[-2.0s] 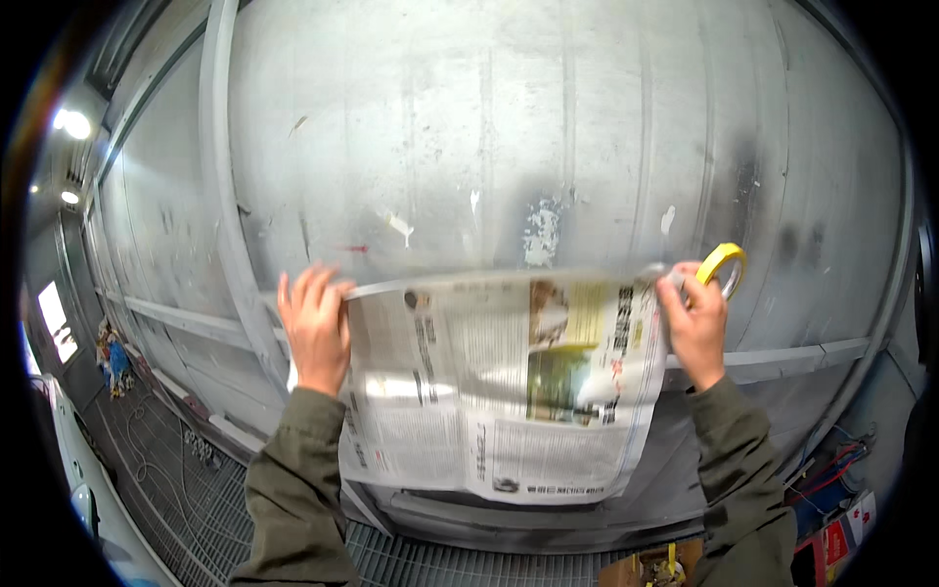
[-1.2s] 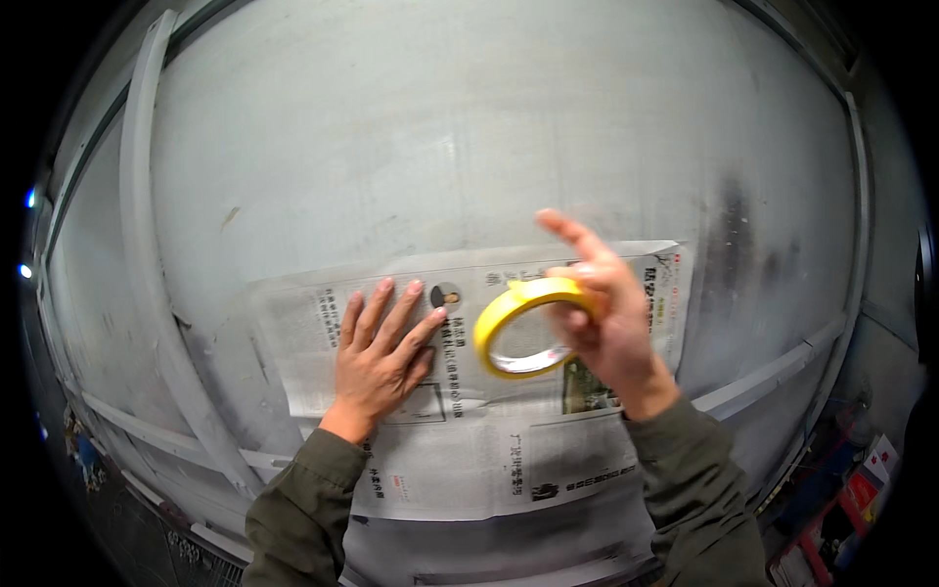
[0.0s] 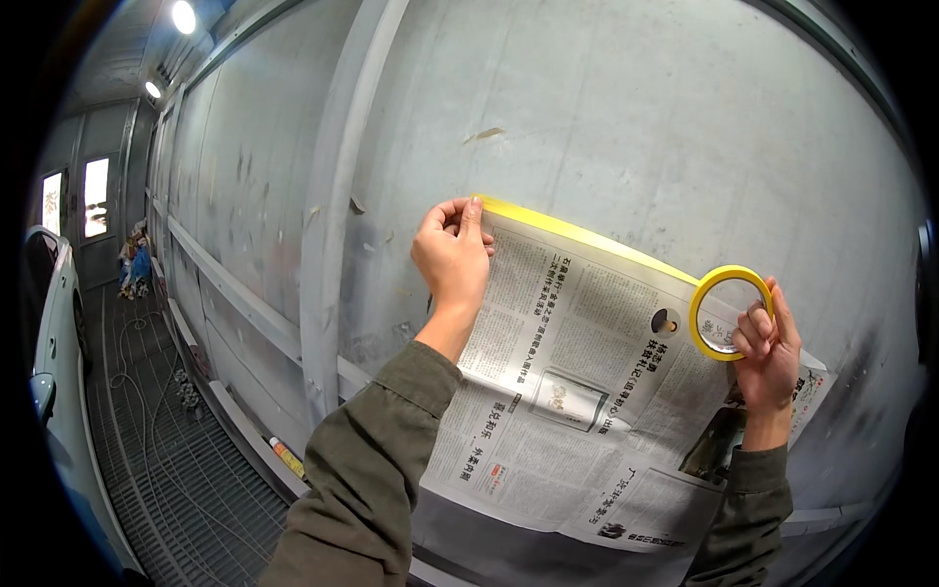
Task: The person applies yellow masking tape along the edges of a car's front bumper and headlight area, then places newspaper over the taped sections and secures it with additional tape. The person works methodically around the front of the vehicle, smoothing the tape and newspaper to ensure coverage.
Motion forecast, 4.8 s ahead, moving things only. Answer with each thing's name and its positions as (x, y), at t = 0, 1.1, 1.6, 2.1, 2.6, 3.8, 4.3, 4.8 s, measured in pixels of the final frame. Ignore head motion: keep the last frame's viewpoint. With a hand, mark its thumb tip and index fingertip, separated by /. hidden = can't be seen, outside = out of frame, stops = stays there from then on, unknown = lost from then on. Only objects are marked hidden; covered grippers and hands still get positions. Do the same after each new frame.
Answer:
newspaper sheet: (602, 393) (615, 393) (611, 396) (654, 399) (675, 402) (603, 413) (566, 498) outside
yellow masking tape roll: (732, 313) (796, 365) (824, 369) (856, 393) (849, 380) hidden hidden (529, 520)
left hand: (477, 197)/(477, 209) (550, 273)/(547, 221) (730, 420)/(762, 366) (772, 436)/(806, 394) (787, 436)/(817, 394) (533, 263)/(523, 211) (489, 489)/(479, 487) unknown
right hand: (779, 291)/(766, 276) (831, 334)/(825, 334) (826, 351)/(817, 351) (848, 379)/(846, 391) (833, 367)/(842, 385) unknown

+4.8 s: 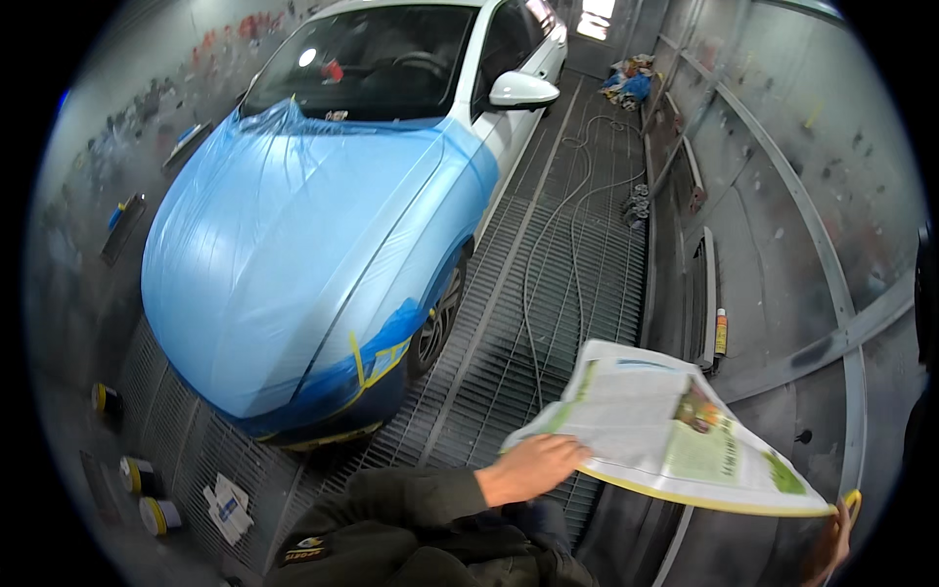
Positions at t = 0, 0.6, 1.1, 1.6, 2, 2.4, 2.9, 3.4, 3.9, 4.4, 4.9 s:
newspaper sheet: (660, 433) (499, 453) (475, 508) (425, 544) (420, 543) (430, 507) (430, 476) (419, 447) (421, 445) (410, 448) (408, 436)
yellow masking tape roll: (851, 506) hidden hidden (465, 452) (443, 444) (433, 436) (427, 411) (422, 381) (424, 377) stops
left hand: (565, 465)/(583, 449) (490, 503)/(484, 496) (467, 557)/(464, 556) (438, 552)/(437, 554) (421, 526)/(422, 528) (385, 498)/(387, 498) (378, 464)/(378, 463) (374, 449)/(374, 448) (371, 452)/(370, 446) (363, 449)/(361, 448) (356, 434)/(353, 434)
right hand: (828, 496)/(845, 470) (654, 360)/(653, 357) (643, 298)/(640, 292) (490, 485)/(471, 479) (469, 468)/(451, 463) (450, 448)/(450, 444) (437, 422)/(437, 419) (427, 394)/(426, 389) (424, 393)/(425, 389) (421, 398)/(423, 391) (433, 392)/(437, 384)

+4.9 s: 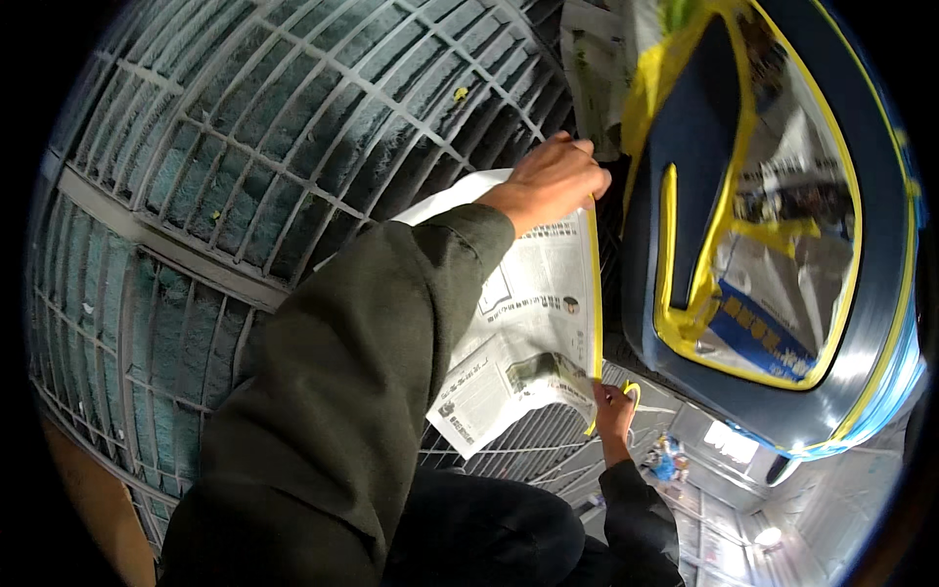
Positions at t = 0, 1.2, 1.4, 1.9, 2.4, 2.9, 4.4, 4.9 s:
newspaper sheet: (506, 316) (535, 273) (541, 274) (543, 267) (503, 202) (500, 227) (519, 247) (522, 241)
yellow masking tape roll: (629, 395) (609, 375) (608, 375) (609, 370) (610, 376) hidden hidden hidden
left hand: (587, 204)/(587, 194) (633, 151)/(636, 143) (632, 155)/(637, 141) (630, 133)/(626, 113) (647, 125)/(643, 132) (634, 195)/(628, 183) (628, 253)/(621, 250) (631, 248)/(628, 243)
right hand: (595, 387)/(600, 390) (577, 358)/(581, 365) (576, 357)/(579, 365) (578, 353)/(580, 363) (580, 358)/(581, 366) (583, 347)/(586, 353) (590, 359)/(587, 365) (602, 359)/(601, 364)

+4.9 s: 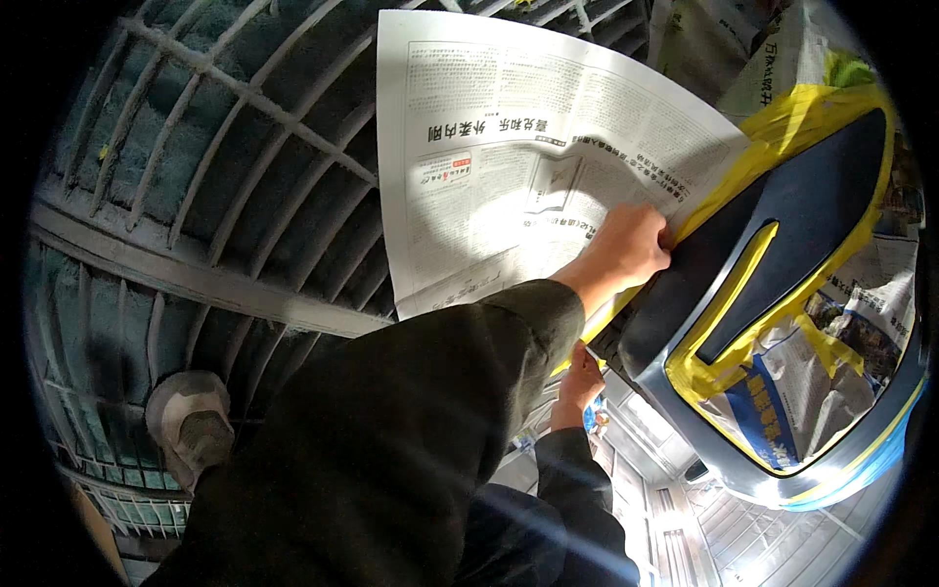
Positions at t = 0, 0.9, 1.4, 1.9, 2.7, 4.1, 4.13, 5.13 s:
newspaper sheet: (528, 191) (525, 193) (523, 192) (526, 199) (536, 218) (518, 259) (518, 260) (544, 272)
yellow masking tape roll: hidden hidden (597, 371) (596, 372) hidden (557, 294) (557, 295) (588, 299)
left hand: (663, 254)/(659, 245) (661, 254)/(658, 242) (649, 256)/(657, 248) (641, 279)/(637, 268) (628, 296)/(631, 288) (702, 152)/(688, 140) (704, 154)/(690, 142) (719, 198)/(699, 168)
right hand: (579, 343)/(574, 344) (561, 352)/(557, 355) (577, 353)/(572, 355) (573, 353)/(568, 356) (578, 353)/(572, 351) (570, 310)/(563, 302) (573, 311)/(564, 303) (594, 324)/(589, 316)

